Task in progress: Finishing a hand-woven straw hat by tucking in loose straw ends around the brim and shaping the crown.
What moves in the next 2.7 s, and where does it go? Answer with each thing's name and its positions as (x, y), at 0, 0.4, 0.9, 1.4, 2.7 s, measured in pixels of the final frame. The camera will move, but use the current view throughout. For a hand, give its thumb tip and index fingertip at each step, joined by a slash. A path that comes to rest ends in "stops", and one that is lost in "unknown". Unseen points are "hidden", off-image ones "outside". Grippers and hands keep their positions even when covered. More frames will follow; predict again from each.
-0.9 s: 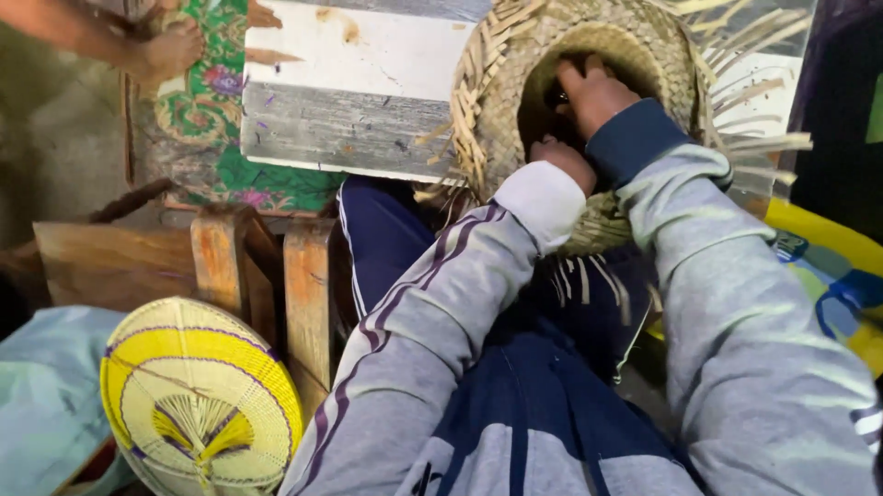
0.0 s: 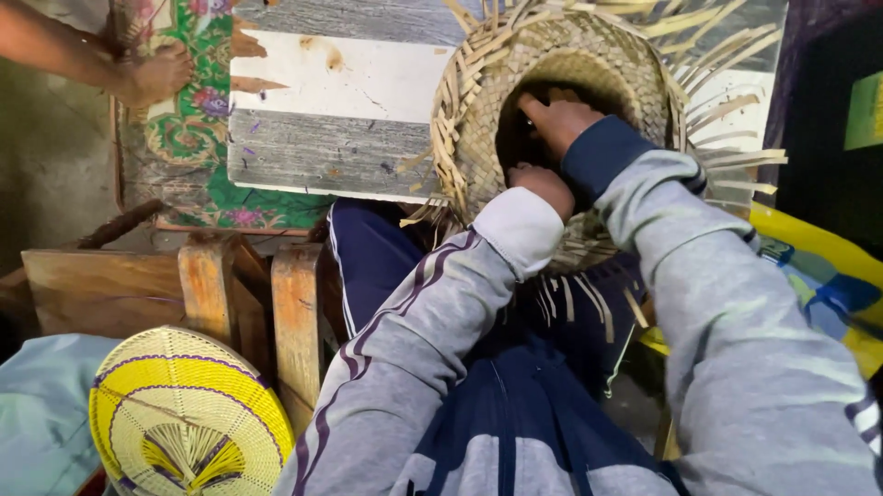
woven straw hat: (563, 131) (561, 128) (557, 125) (556, 128) (543, 150)
left hand: (570, 193)/(547, 175) (563, 200)/(552, 187) (565, 194)/(547, 182) (560, 193)/(549, 186) (560, 235)/(541, 239)
right hand: (558, 141)/(524, 103) (549, 126)/(517, 101) (540, 138)/(510, 103) (546, 139)/(510, 106) (569, 159)/(518, 116)

